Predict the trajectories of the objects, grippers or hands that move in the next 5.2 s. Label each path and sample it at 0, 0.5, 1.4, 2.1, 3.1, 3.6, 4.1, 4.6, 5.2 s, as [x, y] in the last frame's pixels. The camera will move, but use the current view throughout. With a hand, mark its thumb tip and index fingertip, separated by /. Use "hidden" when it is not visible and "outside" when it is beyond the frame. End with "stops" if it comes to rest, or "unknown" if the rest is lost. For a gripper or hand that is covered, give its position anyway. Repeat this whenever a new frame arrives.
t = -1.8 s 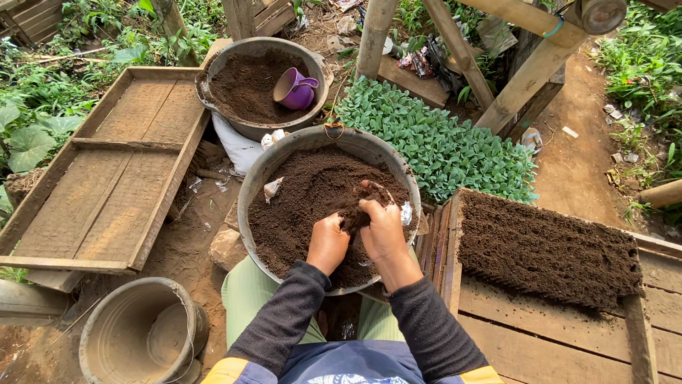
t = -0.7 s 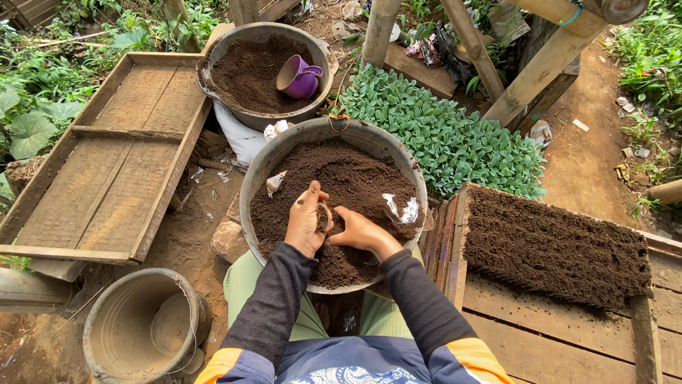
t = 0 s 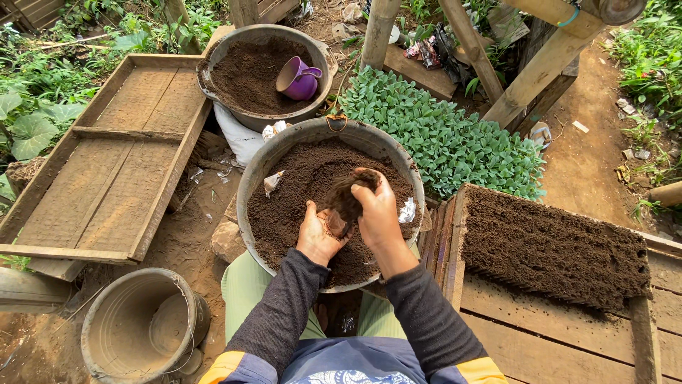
small clear plastic seedling bag: [337, 222] [322, 215] [372, 214] [654, 317] hidden hidden hidden hidden hidden
left hand: [309, 200]/[338, 205] [310, 189]/[329, 211] [334, 189]/[366, 196] [363, 197]/[362, 204] [312, 209]/[316, 211] [322, 229]/[320, 239] [367, 230]/[368, 229] [366, 230]/[368, 239] [366, 240]/[366, 242]
right hand: [351, 188]/[358, 173] [341, 210]/[340, 193] [379, 222]/[385, 208] [664, 323]/[669, 320] [439, 235]/[434, 227] [383, 227]/[380, 225] [372, 231]/[371, 229] [378, 223]/[376, 229] [375, 224]/[372, 227]

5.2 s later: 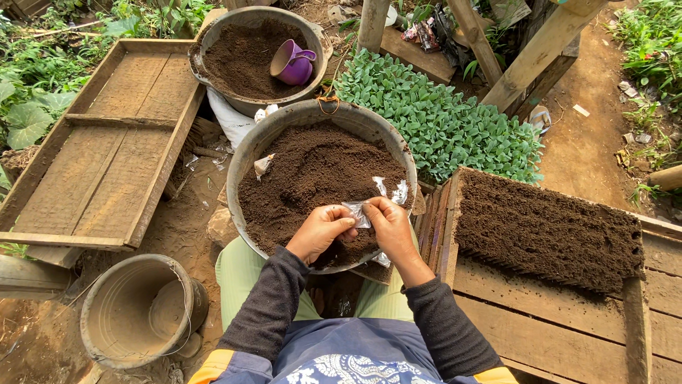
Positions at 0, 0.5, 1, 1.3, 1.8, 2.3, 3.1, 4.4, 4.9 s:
small clear plastic seedling bag: [357, 214] [344, 215] [303, 192] [302, 202] [335, 205] [336, 203] [319, 203] [343, 204] [576, 270]
left hand: [356, 220]/[356, 222] [339, 204]/[345, 214] [294, 192]/[301, 175] [289, 192]/[300, 187] [331, 209]/[337, 210] [339, 216]/[339, 214] [306, 177]/[318, 193] [304, 180]/[337, 184] [321, 178]/[327, 185]
right hand: [366, 203]/[363, 207] [341, 227]/[345, 206] [293, 253]/[290, 226] [318, 213]/[324, 198] [353, 150]/[353, 152] [348, 190]/[348, 173] [353, 219]/[360, 210] [352, 209]/[357, 196] [586, 269]/[592, 271]

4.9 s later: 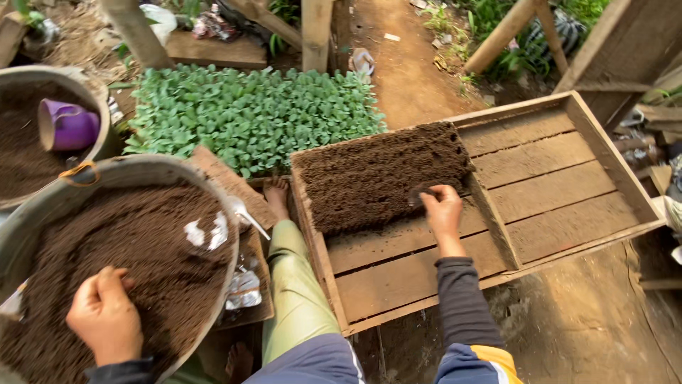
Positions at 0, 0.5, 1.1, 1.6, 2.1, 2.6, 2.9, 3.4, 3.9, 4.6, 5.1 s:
small clear plastic seedling bag: [419, 197] [465, 192] hidden hidden hidden hidden hidden hidden hidden hidden hidden
small clear plastic seedling bag: hidden hidden hidden hidden [180, 295] [167, 285] [166, 292] [145, 309] [133, 309] [98, 318] [152, 288]
left hand: [107, 270]/[124, 272] [121, 256]/[133, 263] [109, 315]/[105, 313] [108, 306]/[118, 322] [176, 313]/[181, 300] [142, 300]/[148, 306] [155, 298]/[173, 296] [133, 296]/[164, 301] [111, 310]/[116, 307] [78, 318]/[88, 302] [151, 298]/[155, 286]
right hand: [424, 193]/[429, 192] [466, 194]/[462, 189] [373, 171]/[370, 168] [227, 244]/[228, 242] [199, 282]/[197, 277] [177, 269]/[179, 276] [179, 278]/[184, 283] [139, 315]/[145, 312] [149, 298]/[151, 295] [98, 243]/[97, 245] [120, 267]/[119, 245]

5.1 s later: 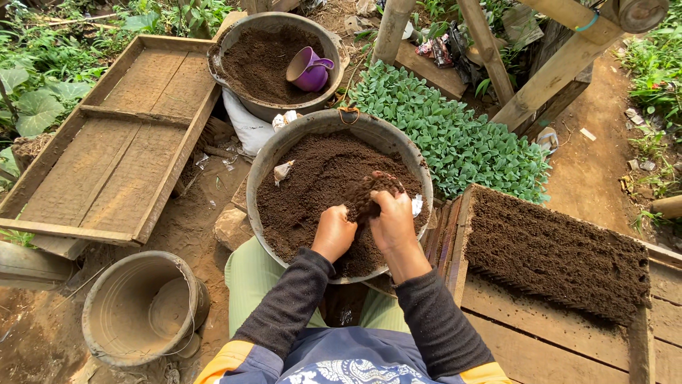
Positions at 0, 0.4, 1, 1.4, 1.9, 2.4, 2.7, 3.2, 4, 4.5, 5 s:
small clear plastic seedling bag: [351, 217] [356, 216] [336, 215] [339, 216] [341, 218] [455, 218] [595, 292] [638, 328] hidden hidden hidden
left hand: [348, 223]/[350, 217] [354, 222]/[372, 216] [325, 182]/[341, 202] [314, 187]/[339, 204] [316, 190]/[339, 196] [342, 183]/[359, 198] [342, 191]/[349, 194] [360, 195]/[362, 201] [347, 203]/[341, 197] [328, 212]/[321, 220] [380, 231]/[379, 228]
right hand: [370, 191]/[373, 176] [377, 233]/[366, 232] [341, 238]/[357, 219] [364, 186]/[371, 174] [356, 188]/[359, 177] [459, 226]/[468, 220] [602, 289]/[610, 295] [640, 328]/[641, 324] [558, 228]/[563, 216] [400, 220]/[404, 218] [396, 222]/[398, 220]

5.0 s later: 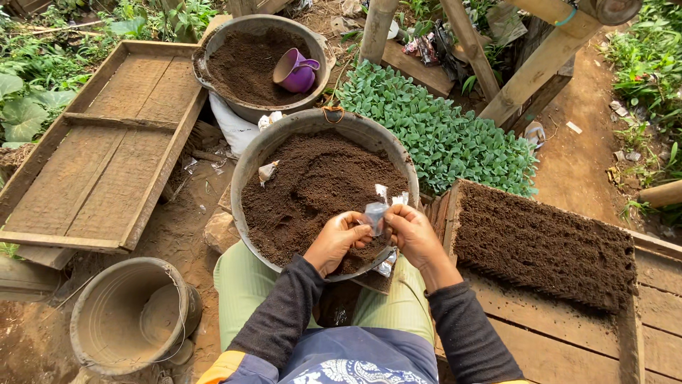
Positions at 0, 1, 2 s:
small clear plastic seedling bag: [374, 218] [362, 222] [318, 204]
left hand: [370, 226]/[369, 224] [359, 224]/[361, 229] [311, 201]/[310, 199]
right hand: [385, 217]/[387, 215] [376, 217]/[379, 212] [322, 184]/[339, 165]

